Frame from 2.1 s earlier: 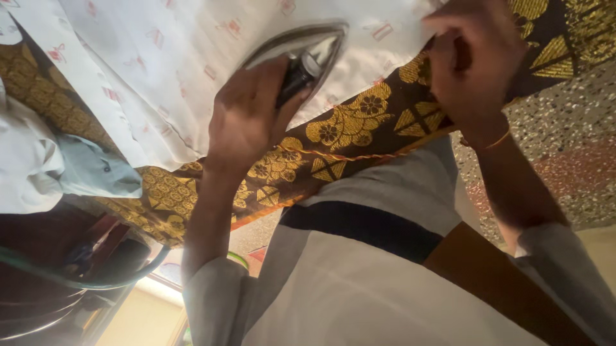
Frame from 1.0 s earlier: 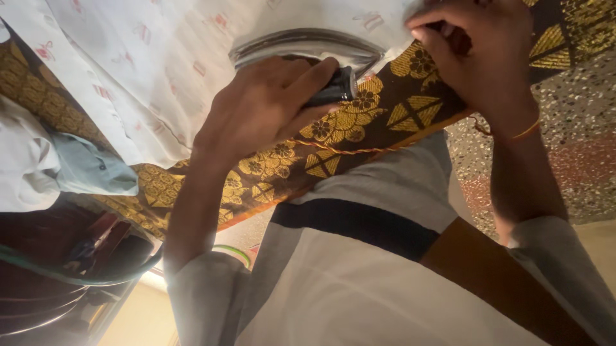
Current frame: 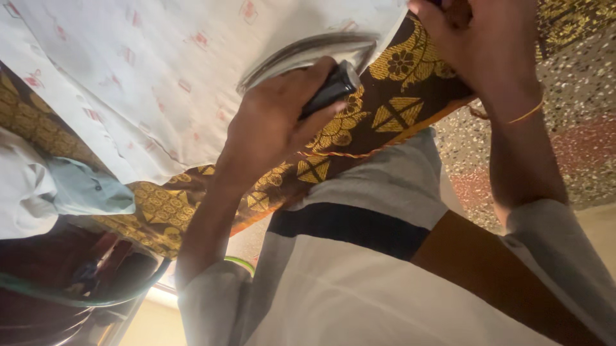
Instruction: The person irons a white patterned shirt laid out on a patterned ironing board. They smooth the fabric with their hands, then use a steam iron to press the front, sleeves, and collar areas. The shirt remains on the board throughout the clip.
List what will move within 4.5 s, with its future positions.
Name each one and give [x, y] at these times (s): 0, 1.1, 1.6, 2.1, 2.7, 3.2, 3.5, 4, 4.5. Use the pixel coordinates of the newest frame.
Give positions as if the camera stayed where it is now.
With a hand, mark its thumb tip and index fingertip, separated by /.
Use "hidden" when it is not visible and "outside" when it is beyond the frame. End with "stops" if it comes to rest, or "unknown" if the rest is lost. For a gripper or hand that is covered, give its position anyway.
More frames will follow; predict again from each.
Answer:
steel iron with black handle: [308, 75] [339, 66] [339, 67] [338, 62] [342, 63] [346, 70] [345, 70] [328, 89] [297, 94]
left hand: [344, 110]/[330, 57] [377, 103]/[358, 56] [374, 105]/[352, 61] [372, 92]/[350, 47] [379, 92]/[357, 47] [365, 108]/[333, 62] [349, 116]/[322, 93] [244, 120]/[242, 112] [226, 146]/[222, 142]
right hand: [431, 11]/[447, 16] [444, 4]/[453, 16] outside/[452, 15] outside/[450, 14] outside/[453, 14] [476, 5]/[463, 14] [388, 103]/[381, 106] [362, 120]/[367, 96] [338, 85]/[341, 100]

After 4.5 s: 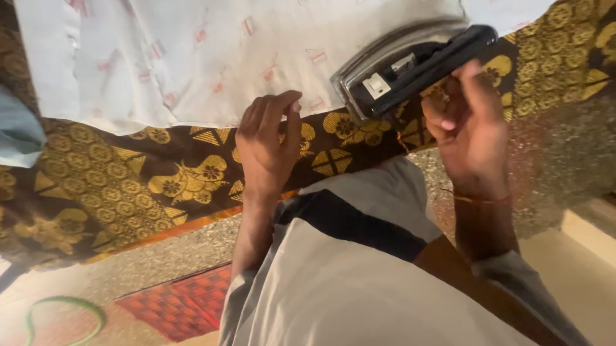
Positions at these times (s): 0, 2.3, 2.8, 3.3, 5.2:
steel iron with black handle: [409, 69] hidden hidden [422, 20] [426, 20]
left hand: [292, 103]/[294, 97] [318, 70]/[310, 25] [317, 69]/[309, 24] [317, 65]/[310, 19] outside

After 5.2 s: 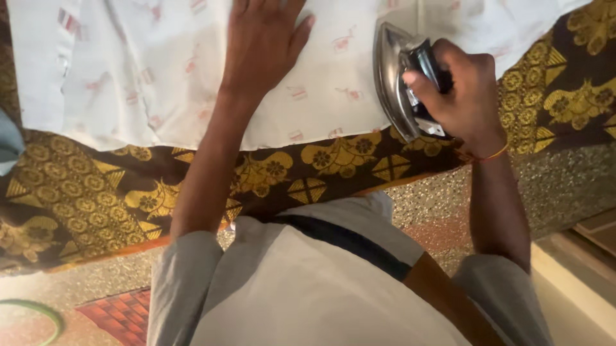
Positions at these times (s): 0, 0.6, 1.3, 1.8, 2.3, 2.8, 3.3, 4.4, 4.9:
steel iron with black handle: [409, 85] [338, 105] [216, 132] [257, 116] [285, 88] [282, 90] [283, 83] [308, 79] [325, 55]
left hand: [300, 26]/outside [220, 121]/[191, 86] [151, 157]/[133, 135] [146, 158]/[129, 134] [200, 142]/[201, 147] [215, 153]/[201, 155] [172, 183]/[197, 182] [206, 155]/[208, 145] [262, 127]/[264, 117]
right hand: [404, 73]/[419, 70] [333, 123]/[353, 98] [208, 155]/[202, 124] [244, 123]/[256, 101] [271, 58]/[288, 62] [265, 62]/[287, 69] [269, 56]/[301, 68] [299, 59]/[317, 63] unknown

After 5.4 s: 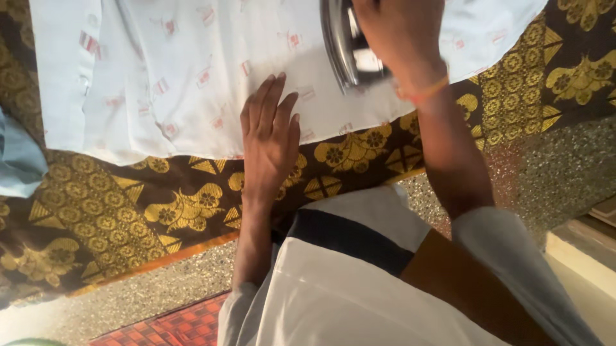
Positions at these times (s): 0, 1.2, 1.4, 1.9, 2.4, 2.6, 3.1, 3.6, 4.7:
steel iron with black handle: [358, 37] [389, 43] [394, 44] outside outside [394, 44] outside outside outside
left hand: [293, 116]/[292, 97] [299, 114]/[293, 83] [305, 106]/[299, 74] [309, 82]/[305, 48] [311, 94]/[305, 52] [310, 90]/[306, 50] [301, 75]/[295, 36] [298, 72]/[293, 35] [268, 9]/outside

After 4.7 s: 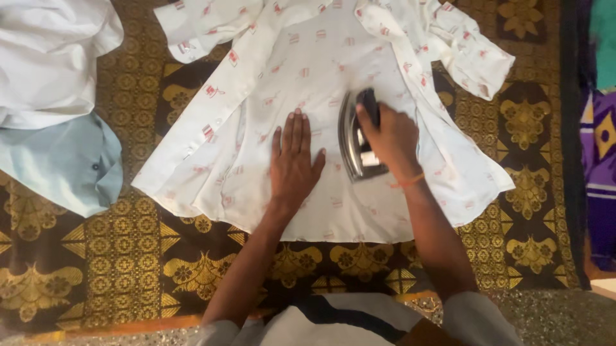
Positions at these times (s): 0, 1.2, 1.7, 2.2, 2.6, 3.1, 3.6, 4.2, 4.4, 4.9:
steel iron with black handle: [364, 135] [336, 183] [321, 93] [313, 125] [301, 172] [294, 112] [287, 174] [274, 144] [272, 163] [295, 189]
left hand: [323, 151]/[303, 117] [285, 170]/[278, 140] [283, 168]/[275, 137] [247, 160]/[246, 140] [233, 159]/[226, 136] [223, 158]/[214, 133] [218, 164]/[217, 132] [219, 164]/[216, 130] [219, 166]/[217, 132] [222, 160]/[224, 133]
right hand: [360, 107]/[371, 120] [326, 162]/[342, 174] [312, 54]/[326, 67] [307, 97]/[321, 107] [290, 151]/[304, 161] [291, 75]/[303, 82] [275, 151]/[291, 164] [271, 108]/[284, 118] [265, 135]/[276, 149] [285, 177]/[296, 178]

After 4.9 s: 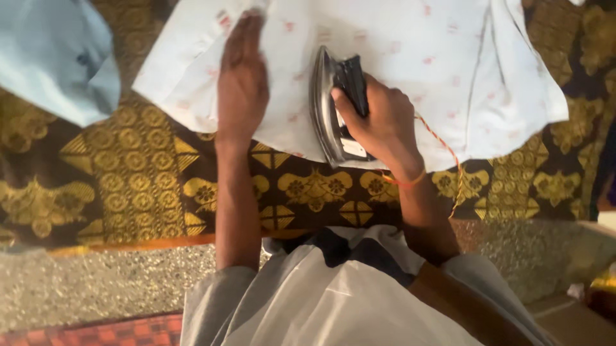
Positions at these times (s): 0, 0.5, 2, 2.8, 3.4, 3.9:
steel iron with black handle: [342, 108] [500, 179] hidden [529, 155] stops
white shirt with red print: [366, 34] [366, 34] [366, 34] [359, 37] [336, 42] [336, 47]
left hand: [251, 56]/[257, 15] [360, 104]/[394, 90] [333, 160]/[339, 143] [277, 140]/[276, 131] [105, 39]/[75, 12] [48, 15]/[32, 23]
right hand: [338, 92]/[346, 94] [525, 166]/[520, 174] [448, 164]/[462, 154] [448, 158]/[454, 158] [373, 151]/[378, 143] [296, 170]/[296, 151]

